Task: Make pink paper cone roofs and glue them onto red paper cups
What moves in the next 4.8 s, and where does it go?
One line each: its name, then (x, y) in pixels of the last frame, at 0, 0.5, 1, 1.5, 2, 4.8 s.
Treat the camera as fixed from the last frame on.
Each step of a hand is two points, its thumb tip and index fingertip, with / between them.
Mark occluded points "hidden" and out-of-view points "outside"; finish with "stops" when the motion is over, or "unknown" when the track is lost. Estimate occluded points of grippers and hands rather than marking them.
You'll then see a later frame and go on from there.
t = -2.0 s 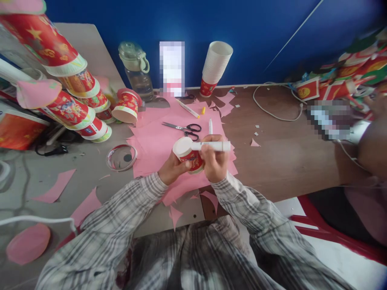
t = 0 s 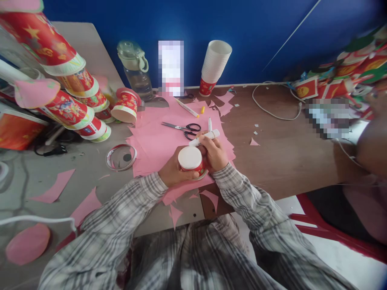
red paper cup: (191, 163) (190, 151) (186, 155) (191, 161) (208, 190) (186, 164)
white glue stick: (204, 139) (207, 141) (211, 143) (211, 132) (207, 133) (182, 139)
left hand: (201, 173)/(197, 153) (191, 161)/(190, 141) (198, 165)/(192, 150) (199, 172)/(195, 150) (211, 210)/(217, 174) (180, 171)/(182, 139)

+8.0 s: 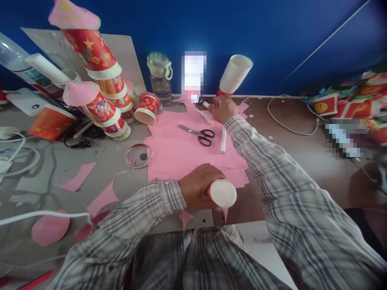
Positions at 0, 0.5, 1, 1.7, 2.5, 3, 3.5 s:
red paper cup: (220, 193) (236, 244) (235, 245) (196, 154) (197, 161) stops
pink paper cone: (91, 227) (91, 227) (93, 193) (203, 142) (202, 156) stops
left hand: (222, 210)/(231, 182) (237, 240)/(243, 243) (228, 238)/(247, 245) (206, 165)/(194, 144) (204, 161)/(200, 146) stops
right hand: (210, 105)/(211, 103) (131, 185)/(118, 187) (116, 189)/(113, 201) (210, 146)/(200, 139) (195, 162)/(192, 144) (192, 160)/(188, 140) (197, 163)/(192, 144)

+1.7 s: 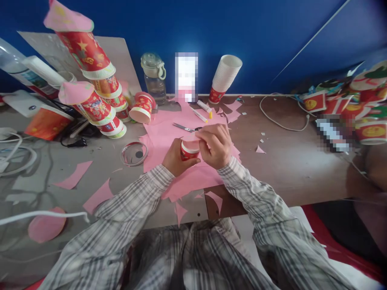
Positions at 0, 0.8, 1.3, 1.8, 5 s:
red paper cup: (190, 151) (190, 157) stops
pink paper cone: (193, 137) (192, 149) stops
right hand: (202, 142)/(193, 135) (188, 157)/(184, 140) (184, 155)/(180, 136) (189, 158)/(184, 140) (186, 163)/(188, 133)

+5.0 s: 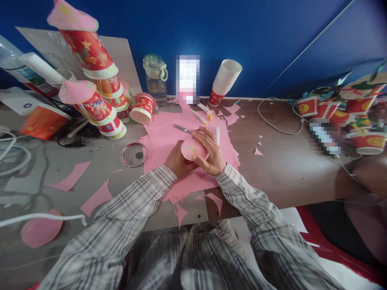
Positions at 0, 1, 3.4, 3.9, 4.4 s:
red paper cup: (190, 160) (189, 150) (186, 149) stops
pink paper cone: (192, 149) (166, 132) (193, 171) hidden hidden
pink paper cone: (41, 230) (41, 230) (41, 230) (41, 230) (31, 228)
left hand: (199, 162)/(193, 142) (193, 151)/(191, 140) (195, 163)/(208, 154) unknown
right hand: (188, 165)/(189, 134) (206, 144)/(209, 128) (218, 136)/(215, 127) (116, 208)/(113, 206) (20, 241)/(25, 250)

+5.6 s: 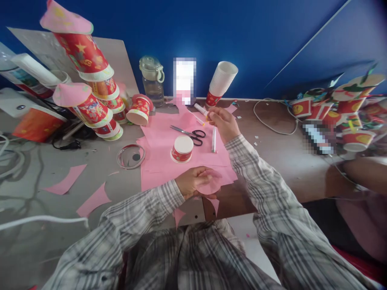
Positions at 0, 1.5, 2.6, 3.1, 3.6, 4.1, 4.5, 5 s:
white glue stick: (200, 109) (200, 109) (200, 109) (198, 107) (221, 137) (212, 155) (203, 165) (200, 164)
pink paper cone: (209, 182) (201, 172) (199, 173) (199, 172) (197, 171) (196, 169) (194, 167) (192, 166)
left hand: (216, 179)/(218, 176) (198, 164)/(202, 162) (198, 162)/(203, 164) (197, 161)/(203, 163) (194, 158)/(201, 161) (188, 156)/(199, 156) (183, 153)/(199, 154) (195, 167)/(197, 151)

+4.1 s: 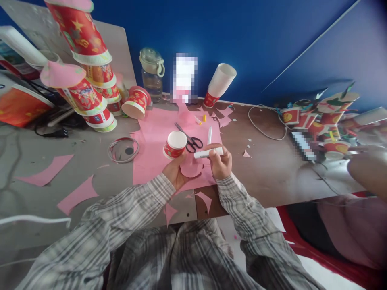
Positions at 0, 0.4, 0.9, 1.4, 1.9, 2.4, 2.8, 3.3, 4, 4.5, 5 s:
white glue stick: (209, 152) (199, 161) (195, 161) (198, 158) (200, 156) (200, 155) (200, 155) (202, 154) (203, 153) (204, 153) (202, 156)
pink paper cone: (191, 166) (190, 163) (188, 162) (189, 157) (191, 156) (190, 156) (191, 159) (192, 161) (192, 161) (192, 159) (193, 163)
left hand: (184, 153)/(195, 153) (179, 149)/(196, 151) (191, 163)/(194, 148) (193, 160)/(195, 147) (192, 163)/(192, 145) (192, 164)/(193, 145) (193, 163)/(192, 146) (193, 164)/(194, 147) (193, 163)/(194, 148) (191, 162)/(192, 146) (192, 158)/(192, 151)
right hand: (208, 150)/(204, 152) (190, 166)/(189, 162) (188, 165)/(185, 160) (190, 161)/(189, 156) (192, 158)/(192, 153) (194, 158)/(193, 152) (195, 157)/(194, 151) (195, 156)/(193, 151) (197, 155)/(196, 151) (198, 153)/(196, 150) (198, 158)/(196, 153)

